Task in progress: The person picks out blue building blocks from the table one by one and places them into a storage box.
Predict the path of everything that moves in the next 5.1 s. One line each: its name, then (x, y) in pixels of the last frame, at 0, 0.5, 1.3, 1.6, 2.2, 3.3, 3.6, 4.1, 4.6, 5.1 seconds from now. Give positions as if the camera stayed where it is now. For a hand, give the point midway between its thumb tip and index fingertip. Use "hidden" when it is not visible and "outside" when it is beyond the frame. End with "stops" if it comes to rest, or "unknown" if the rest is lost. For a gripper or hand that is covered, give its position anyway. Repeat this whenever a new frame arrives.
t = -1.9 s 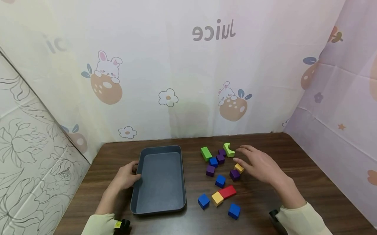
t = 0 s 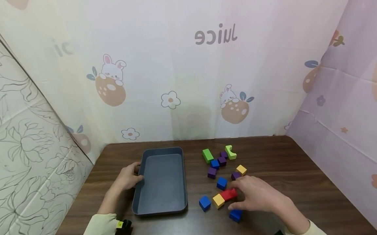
blue cube block: (236, 215) (235, 212) (237, 207) (237, 206) (237, 206) (226, 190) (219, 185) (205, 180) (191, 175) (177, 176)
right hand: (234, 201) (236, 212) (241, 212) (242, 212) (244, 212) (232, 197) (224, 191) (211, 184) (196, 179) (181, 180)

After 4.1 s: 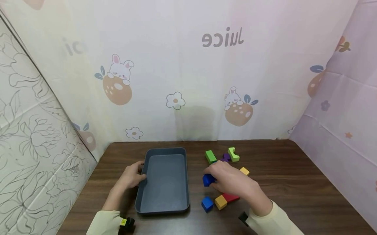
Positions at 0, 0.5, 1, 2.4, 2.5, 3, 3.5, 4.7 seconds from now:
blue cube block: (209, 180) (195, 175) (181, 175) (157, 180) (156, 181) (156, 185) (155, 190) (154, 193)
right hand: (215, 185) (199, 179) (185, 179) (160, 185) (159, 186) (160, 190) (160, 195) (160, 196)

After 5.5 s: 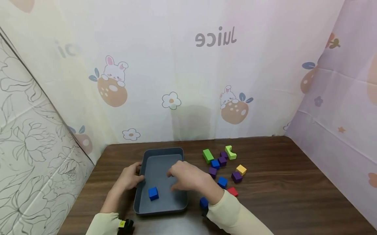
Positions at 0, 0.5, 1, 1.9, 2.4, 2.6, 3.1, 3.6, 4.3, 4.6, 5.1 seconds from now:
blue cube block: (204, 204) (204, 204) (204, 204) (204, 204) (204, 204) (205, 199) (206, 196) (205, 196) stops
right hand: (174, 187) (189, 182) (201, 183) (205, 200) (204, 202) (204, 199) (205, 197) (208, 200) stops

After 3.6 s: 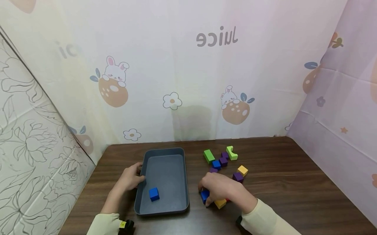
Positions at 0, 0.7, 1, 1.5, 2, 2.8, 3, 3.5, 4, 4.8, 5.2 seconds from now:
blue cube block: (206, 196) (205, 195) (205, 195) (205, 194) (203, 189) (192, 183) (188, 182) (178, 182) (169, 182) (167, 181) (165, 184)
right hand: (209, 201) (210, 200) (210, 200) (210, 200) (207, 194) (196, 189) (192, 188) (181, 187) (172, 187) (170, 186) (168, 188)

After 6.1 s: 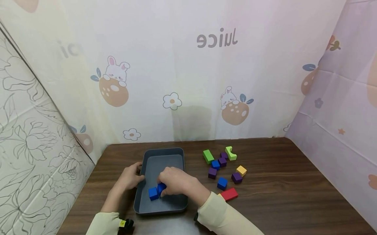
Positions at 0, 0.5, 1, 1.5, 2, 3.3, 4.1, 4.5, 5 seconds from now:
right hand: (165, 194) (164, 197) (163, 199) (163, 200) (165, 198) (185, 188) (207, 181) (215, 180) (222, 182)

